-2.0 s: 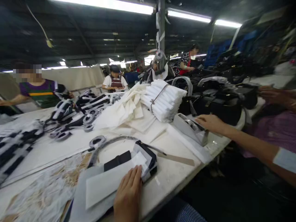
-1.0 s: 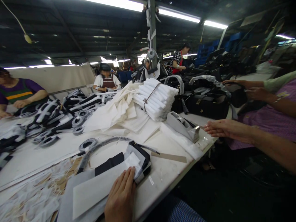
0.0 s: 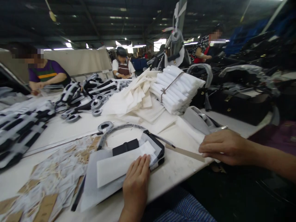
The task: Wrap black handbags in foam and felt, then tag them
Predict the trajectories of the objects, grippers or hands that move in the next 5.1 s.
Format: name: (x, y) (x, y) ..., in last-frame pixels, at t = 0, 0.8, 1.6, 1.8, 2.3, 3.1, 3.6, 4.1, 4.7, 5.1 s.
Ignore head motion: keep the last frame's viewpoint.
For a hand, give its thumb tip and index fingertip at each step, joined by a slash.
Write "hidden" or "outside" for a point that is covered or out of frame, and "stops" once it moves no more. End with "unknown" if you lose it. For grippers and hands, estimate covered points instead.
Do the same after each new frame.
black handbag wrapped in white foam: (124, 165) (126, 165) (125, 164) (125, 163) (129, 162) (127, 162) (126, 163) (126, 161) (128, 160) (123, 154)
left hand: (145, 167)/(149, 156) (145, 168)/(148, 156) (145, 167)/(148, 157) (145, 166)/(148, 157) (147, 166)/(149, 157) (146, 166)/(149, 156) (147, 166)/(150, 157) (110, 189)/(116, 170) (110, 189)/(114, 172) (110, 183)/(107, 167)
right hand: (206, 152)/(201, 154) (148, 152)/(147, 150) (145, 151)/(143, 141) (143, 147)/(141, 138) (135, 139)/(137, 137) (138, 144)/(135, 142) (138, 147)/(134, 145) (147, 162)/(138, 154) (143, 188)/(140, 184) (130, 203)/(134, 191)

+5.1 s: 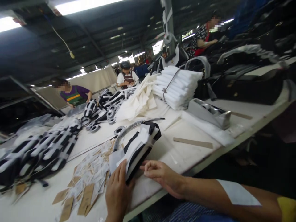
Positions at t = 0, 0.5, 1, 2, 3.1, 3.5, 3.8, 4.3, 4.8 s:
black handbag wrapped in white foam: (136, 150) (140, 144) (139, 146) (135, 141) (151, 154) (150, 156) (152, 153) (156, 148) (156, 149)
thin white foam strip: hidden (202, 124) (198, 125) (173, 192) (133, 143) (126, 141) (121, 139) (147, 164) (158, 172)
left hand: (129, 174)/(125, 161) (131, 167)/(128, 154) (132, 167)/(128, 155) (129, 167)/(122, 155) (154, 170)/(155, 161) (154, 169)/(154, 161) (154, 170)/(155, 160) (155, 172)/(153, 163) (151, 179)/(148, 166)
right hand: (143, 180)/(147, 174) (206, 125)/(200, 123) (200, 122)/(198, 124) (140, 167)/(134, 159) (130, 141)/(133, 140) unknown

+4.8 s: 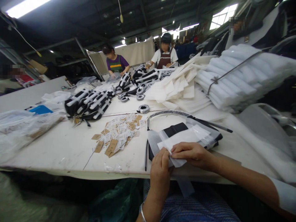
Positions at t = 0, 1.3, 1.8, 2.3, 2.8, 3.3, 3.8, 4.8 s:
black handbag wrapped in white foam: (181, 139) (175, 142) (181, 140) (183, 140) (184, 140) (186, 139) (183, 141) (178, 136)
thin white foam strip: (178, 160) (177, 162) (179, 166) (184, 184) (185, 185) (186, 190) (180, 164) (166, 146)
left hand: (166, 162)/(168, 151) (168, 161)/(172, 151) (168, 161)/(172, 151) (171, 162)/(175, 152) (169, 161)/(175, 153) (168, 159)/(175, 151) (170, 161)/(174, 153) (166, 158)/(171, 153)

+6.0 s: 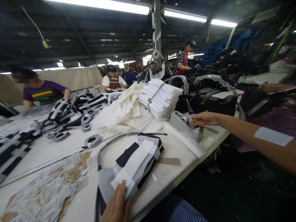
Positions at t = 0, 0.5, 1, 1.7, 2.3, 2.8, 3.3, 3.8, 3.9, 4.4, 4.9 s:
black handbag wrapped in white foam: (133, 166) (132, 165) (133, 166) (128, 166) (125, 172) (122, 173) (127, 169) (129, 170) (130, 168) (132, 167) (133, 167)
thin white foam strip: (124, 181) (124, 182) (124, 183) (121, 184) (120, 186) (119, 188) (116, 185) (123, 184) (124, 183) (120, 182) (121, 184)
left hand: (122, 197)/(125, 184) (123, 198)/(125, 184) (124, 198)/(124, 184) (122, 199)/(124, 184) (122, 197)/(125, 189) (120, 198)/(126, 192) (120, 197)/(125, 190) (122, 199)/(127, 190) (122, 199)/(127, 190) (122, 198)/(126, 190) (124, 210)/(128, 195)
right hand: (192, 115)/(192, 121) (217, 128)/(213, 131) (213, 139)/(211, 139) (150, 187)/(153, 190) (124, 178)/(125, 178) (125, 181)/(123, 175) (117, 177)/(116, 166) (119, 181)/(105, 165) (121, 183)/(107, 165) (113, 174)/(109, 168) (119, 151)/(118, 148)

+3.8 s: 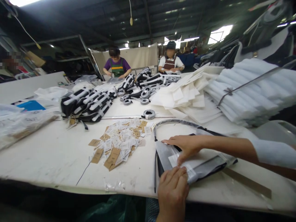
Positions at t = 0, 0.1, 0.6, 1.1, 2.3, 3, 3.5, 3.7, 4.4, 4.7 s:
black handbag wrapped in white foam: (194, 159) (195, 158) (195, 157) (199, 159) (194, 152) (192, 141) (209, 160) (227, 173) (238, 176) (231, 173)
thin white foam strip: (184, 167) (185, 167) (183, 164) (185, 167) (186, 165) (183, 157) (202, 177) (221, 196) (232, 199) (225, 195)
coiled wrapped strap: (149, 114) (149, 114) (149, 114) (149, 114) (149, 114) (151, 112) (177, 117) (187, 120) (187, 116) (185, 116)
left hand: (185, 180)/(190, 176) (185, 180)/(189, 175) (183, 179)/(188, 174) (184, 189)/(193, 182) (165, 136)/(172, 139) (155, 115)/(153, 115) (199, 113)/(185, 119) (215, 120)/(198, 122) (221, 103)/(202, 118) (214, 102)/(200, 116)
right hand: (176, 161)/(162, 140) (178, 164)/(162, 140) (169, 151)/(163, 144) (180, 135)/(176, 131) (216, 141)/(213, 126) (214, 150)/(206, 139) (228, 141)/(211, 132) (231, 98)/(217, 110) (217, 89)/(221, 99) (216, 88)/(219, 99)

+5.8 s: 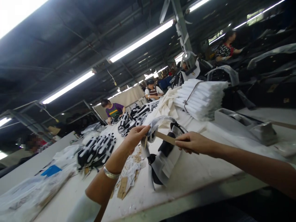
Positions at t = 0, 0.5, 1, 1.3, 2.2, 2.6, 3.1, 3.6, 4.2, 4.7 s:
thin white foam strip: (160, 168) (160, 170) (161, 169) (160, 169) (160, 170) (161, 171) (162, 171) (164, 165) (162, 163) (158, 163)
brown cardboard strip: (172, 141) (165, 139) (164, 135) (160, 130) (156, 127) (158, 130) (158, 131) (148, 136) (145, 138) (153, 136)
left hand: (152, 125)/(154, 132) (154, 128)/(156, 133) (155, 126)/(149, 118) (157, 126)/(152, 120) (156, 130)/(156, 130) (153, 135)/(156, 132) (159, 138)/(158, 127) (160, 133)/(153, 129) (156, 134)/(150, 130) (154, 137)/(150, 131)
right hand: (174, 143)/(180, 151) (155, 135)/(154, 136) (155, 127)/(151, 129) (158, 125)/(156, 128) (158, 128)/(158, 131) (156, 129)/(158, 133) (158, 133)/(155, 132) (158, 133)/(155, 134) (252, 114)/(257, 122) unknown

